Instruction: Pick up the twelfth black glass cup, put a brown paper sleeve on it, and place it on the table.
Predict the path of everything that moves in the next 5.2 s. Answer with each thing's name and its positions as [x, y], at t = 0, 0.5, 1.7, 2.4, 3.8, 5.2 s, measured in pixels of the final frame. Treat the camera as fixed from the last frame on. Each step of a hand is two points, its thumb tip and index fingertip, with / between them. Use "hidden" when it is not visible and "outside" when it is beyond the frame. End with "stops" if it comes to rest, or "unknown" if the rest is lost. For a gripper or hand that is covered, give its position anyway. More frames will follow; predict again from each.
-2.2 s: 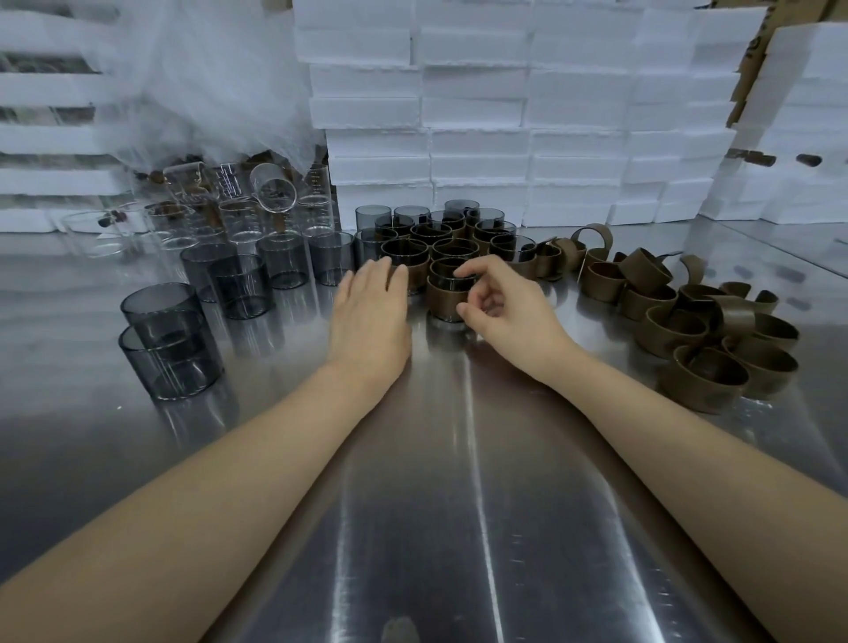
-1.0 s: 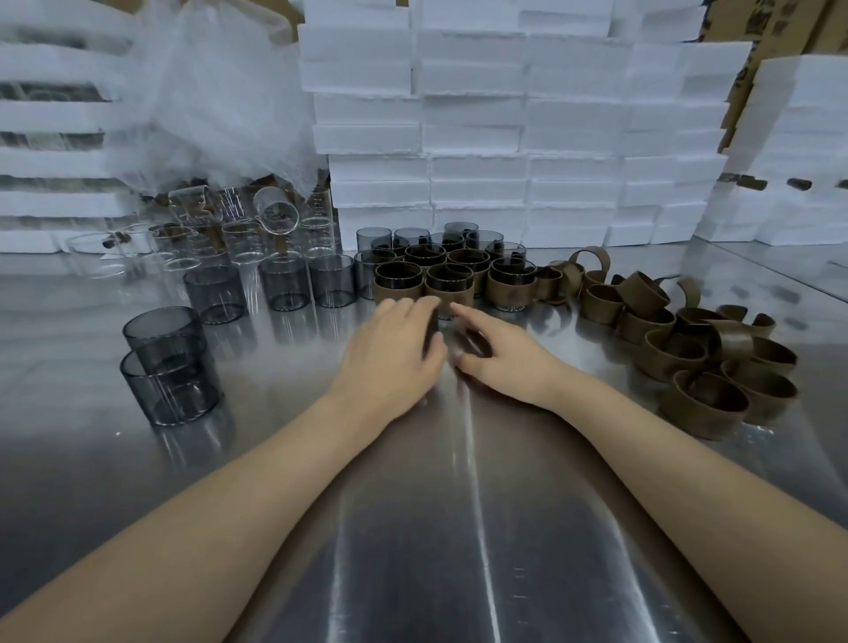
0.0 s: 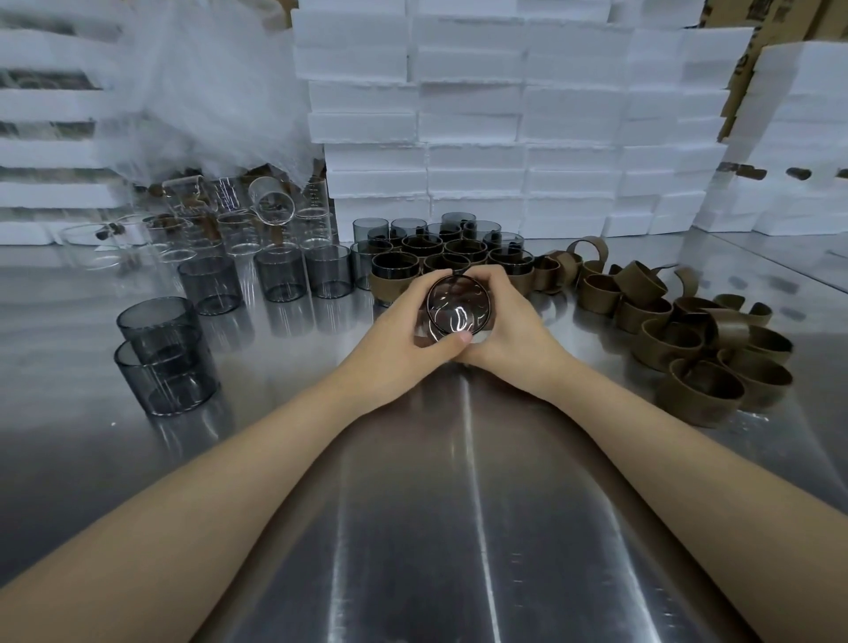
black glass cup: [457, 309] [458, 304] [438, 332] [457, 299] [431, 304] [445, 330]
left hand: [470, 335]/[459, 270] [447, 327]/[457, 271] [456, 308]/[428, 293] [454, 318]/[456, 275] [472, 319]/[449, 276] [439, 281]/[422, 235]
right hand: [441, 349]/[460, 282] [446, 349]/[446, 279] [450, 359]/[417, 292] [445, 348]/[439, 281] [454, 283]/[423, 321] [411, 362]/[424, 321]

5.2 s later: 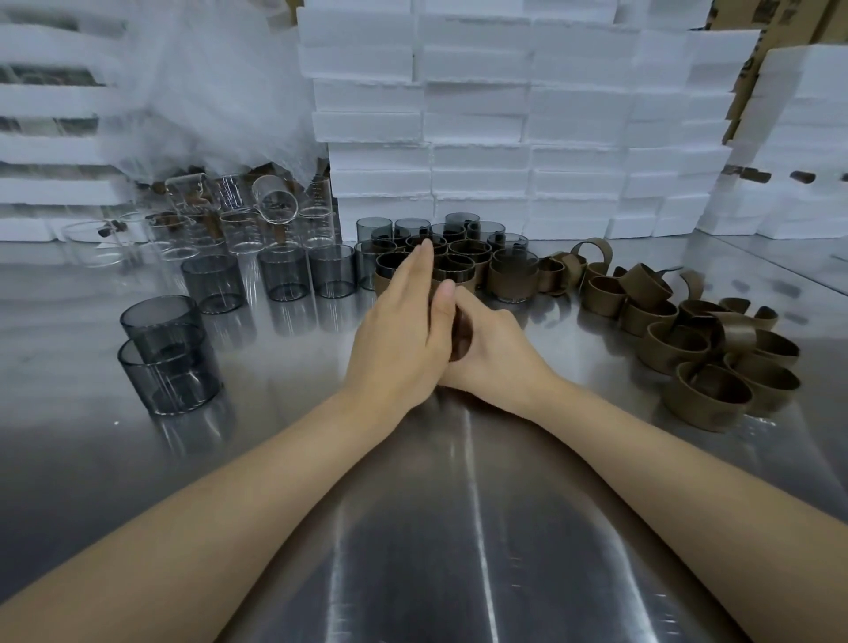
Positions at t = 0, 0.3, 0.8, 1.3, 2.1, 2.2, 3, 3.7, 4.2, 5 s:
black glass cup: [452, 331] [432, 318] [460, 295] [462, 301] [482, 325] [487, 327] [427, 297] [430, 302] [417, 292] [453, 307]
brown paper sleeve: [673, 347] [673, 347] [673, 347] [673, 347] [673, 347] [673, 347] [676, 345] [520, 348] [477, 293] [470, 296]
left hand: [445, 281]/[428, 236] [405, 259]/[440, 277] [470, 283]/[467, 281] [477, 302]/[476, 305] [510, 343]/[489, 313] [510, 344]/[495, 309] [455, 293]/[416, 271] [445, 301]/[434, 285] [425, 285]/[403, 254] [475, 312]/[483, 274]
right hand: [416, 363]/[429, 322] [409, 363]/[432, 319] [446, 341]/[484, 229] [468, 334]/[461, 282] [526, 257]/[482, 256] [532, 255]/[473, 266] [586, 323]/[598, 302] [520, 327]/[512, 328] [501, 272]/[511, 290] [490, 283]/[508, 298]

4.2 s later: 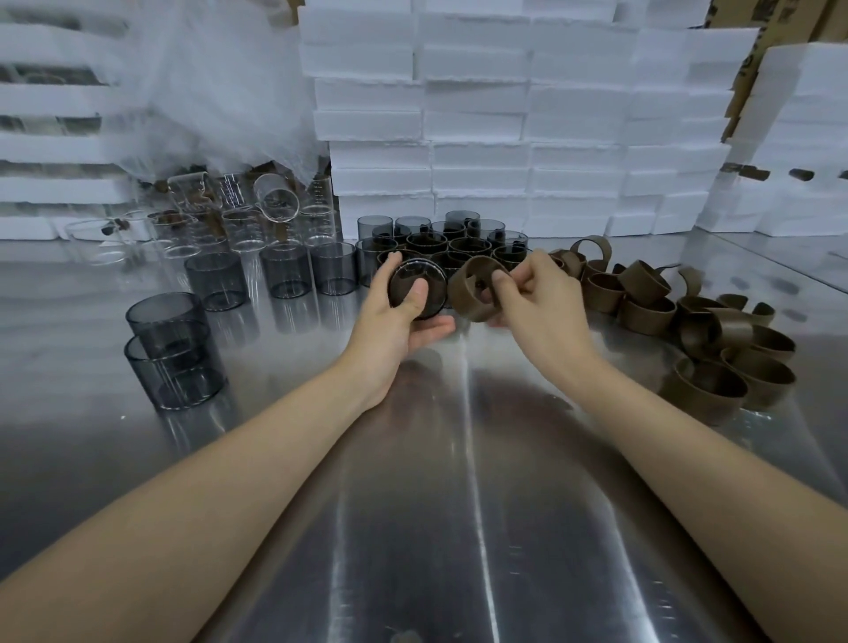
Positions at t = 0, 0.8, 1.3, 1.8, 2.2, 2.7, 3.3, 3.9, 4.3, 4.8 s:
black glass cup: [417, 289] [453, 303] [451, 309] [450, 309] [450, 310] [462, 287] [466, 289] [465, 287] stops
brown paper sleeve: [477, 289] [470, 292] [459, 305] [457, 304] [458, 304] [465, 277] [470, 277] [467, 281] [458, 279] [461, 289]
left hand: [425, 282]/[404, 251] [475, 308]/[483, 271] [440, 322]/[454, 279] [433, 318]/[463, 283] [426, 318]/[457, 281] [439, 264]/[457, 283] [432, 252]/[467, 286] [439, 265]/[465, 281] [438, 289]/[446, 265] [463, 315]/[441, 271]
right hand: [501, 269]/[511, 287] [490, 279]/[507, 294] [467, 289]/[468, 272] [476, 292]/[467, 272] [465, 293]/[468, 282] [479, 272]/[447, 284] [500, 244]/[455, 267] [494, 248]/[454, 266] [473, 284]/[462, 260] [488, 322]/[471, 259]

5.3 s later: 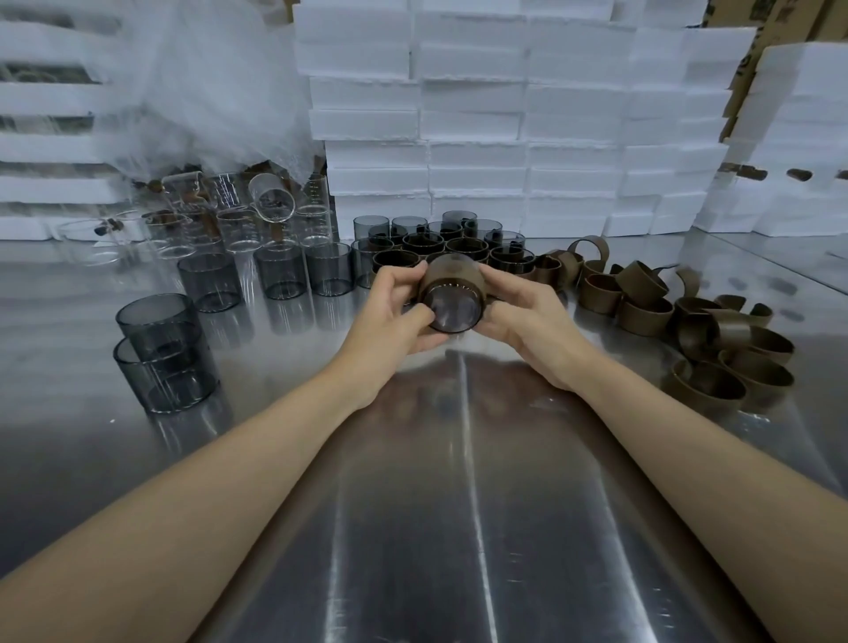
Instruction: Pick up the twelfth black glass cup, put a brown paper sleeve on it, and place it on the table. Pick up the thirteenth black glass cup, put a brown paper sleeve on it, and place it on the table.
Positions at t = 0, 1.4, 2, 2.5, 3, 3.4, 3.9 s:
black glass cup: [452, 294] [455, 291] [453, 298] [508, 302] [516, 297] [504, 293] [512, 285]
black glass cup: [167, 377] [167, 377] [167, 377] [167, 377] [257, 338] [433, 310] [446, 311]
brown paper sleeve: [452, 280] [455, 290] [453, 303] [506, 307] [515, 304] [500, 300] [520, 296]
left hand: [429, 307]/[433, 276] [456, 336]/[426, 277] [443, 337]/[429, 291] [307, 315]/[280, 278] [337, 324]/[332, 269] [446, 332]/[413, 253] [444, 325]/[429, 297]
right hand: [476, 315]/[463, 269] [460, 330]/[488, 274] [442, 327]/[472, 274] [493, 323]/[505, 298] [520, 303]/[534, 271] [513, 296]/[502, 282] [439, 344]/[445, 297]

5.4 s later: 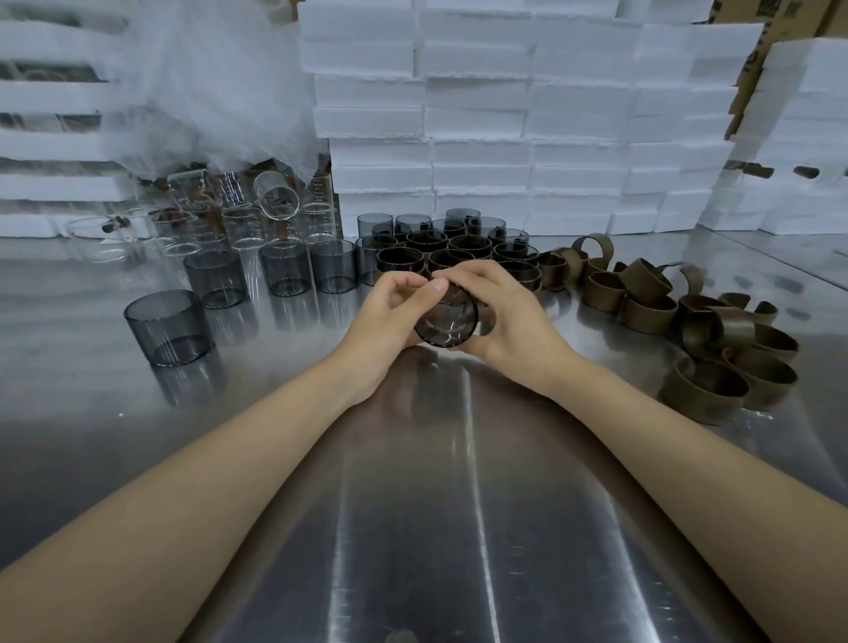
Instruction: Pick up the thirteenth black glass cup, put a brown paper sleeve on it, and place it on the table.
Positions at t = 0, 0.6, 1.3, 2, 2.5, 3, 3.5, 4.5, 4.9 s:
black glass cup: [445, 314] [439, 315] [456, 292] [448, 295] [443, 299] [434, 304] [432, 300] [441, 315] [445, 321]
left hand: [443, 283]/[435, 284] [470, 326]/[440, 281] [436, 284]/[445, 273] [481, 304]/[447, 244] [459, 297]/[452, 275] [408, 254]/[449, 275] [468, 300]/[447, 278] [492, 319]/[489, 272] [461, 286]/[438, 244]
right hand: [442, 334]/[434, 276] [436, 350]/[427, 278] [444, 328]/[442, 276] [446, 281]/[442, 302] [456, 271]/[414, 325] [452, 278]/[425, 323] [461, 278]/[418, 316] [446, 318]/[451, 282] [420, 360]/[438, 315]

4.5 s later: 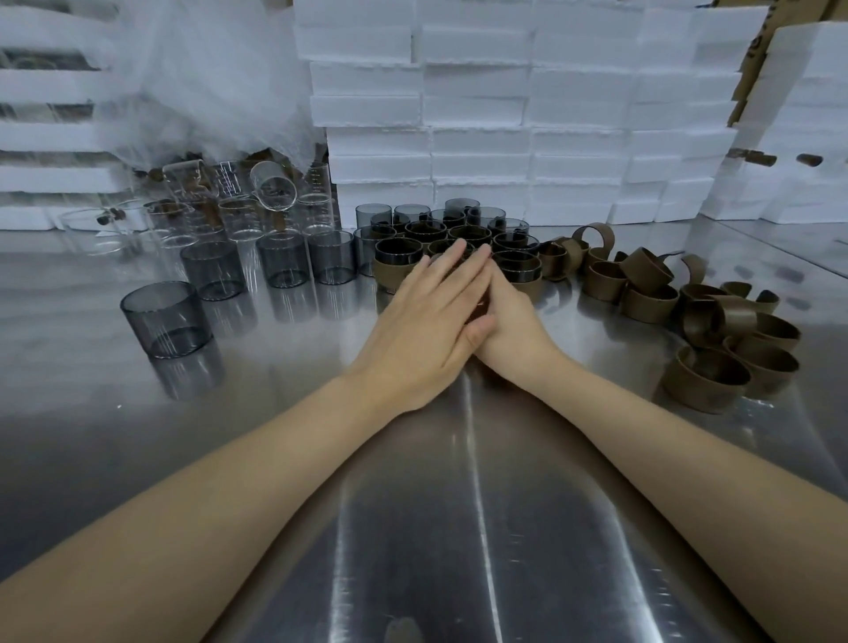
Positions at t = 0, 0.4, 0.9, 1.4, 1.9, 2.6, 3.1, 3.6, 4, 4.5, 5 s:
black glass cup: [441, 305] [446, 311] [452, 296] [429, 283] [473, 309] [419, 284] [434, 286] [425, 276] [439, 285] [450, 288] [449, 292]
brown paper sleeve: [706, 379] [706, 379] [706, 379] [706, 379] [706, 379] [706, 379] [671, 380] [543, 356] [473, 289] [460, 279] [456, 283]
left hand: [492, 308]/[489, 262] [461, 276]/[438, 234] [437, 248]/[468, 274] [456, 264]/[433, 279] [496, 311]/[487, 284] [404, 235]/[417, 239] [412, 252]/[443, 271] [416, 270]/[418, 240] [439, 288]/[433, 249] [469, 299]/[455, 251] [456, 302]/[463, 258]
right hand: [446, 308]/[451, 272] [419, 351]/[438, 305] [445, 327]/[446, 256] [469, 288]/[442, 254] [502, 235]/[440, 261] [540, 267]/[543, 269] [608, 319]/[607, 317] [528, 317]/[501, 311] [479, 285]/[494, 289] [482, 281]/[507, 307] [482, 284]/[505, 308]

